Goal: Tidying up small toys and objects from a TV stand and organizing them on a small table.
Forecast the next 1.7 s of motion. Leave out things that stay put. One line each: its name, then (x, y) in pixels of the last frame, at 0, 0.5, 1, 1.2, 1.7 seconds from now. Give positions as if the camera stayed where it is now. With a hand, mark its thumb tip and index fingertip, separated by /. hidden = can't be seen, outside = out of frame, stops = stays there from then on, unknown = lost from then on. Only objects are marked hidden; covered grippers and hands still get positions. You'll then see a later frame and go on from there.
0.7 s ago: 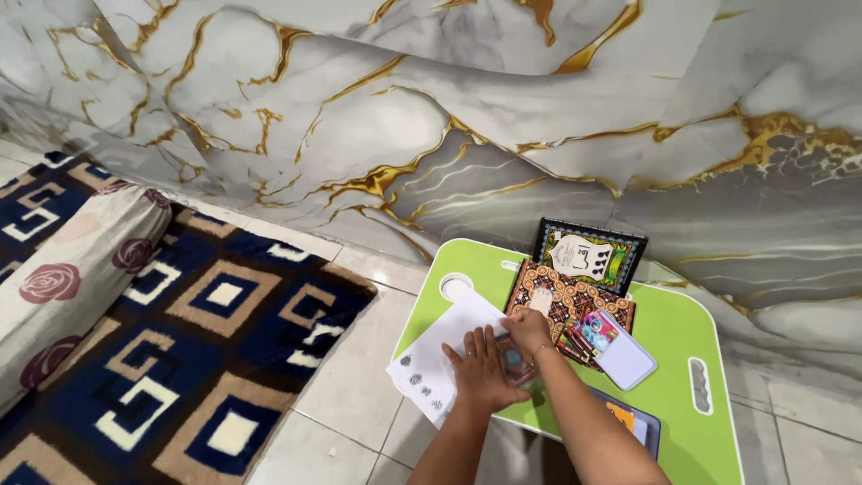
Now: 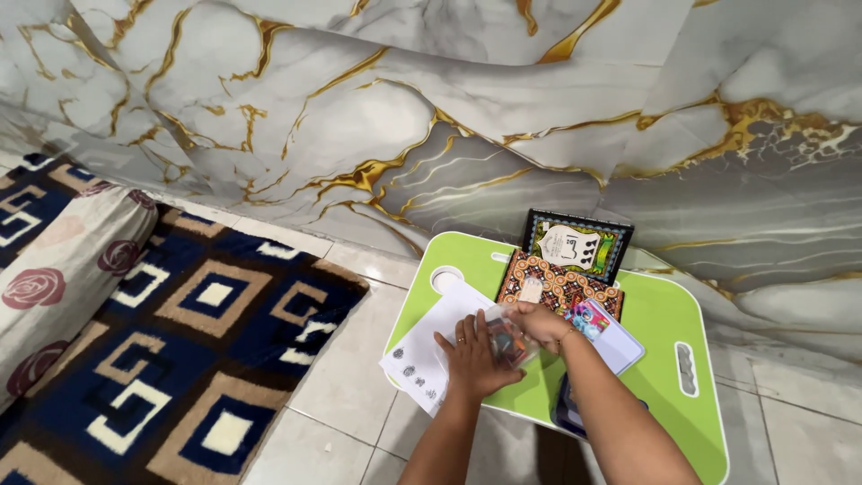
colorful picture cards: (586, 321) (586, 321) (586, 321) (574, 319) (589, 303)
right hand: (508, 315)/(502, 320) (510, 308)/(501, 313) (559, 290)/(557, 301) (557, 332)/(587, 306) (586, 307)/(590, 303)

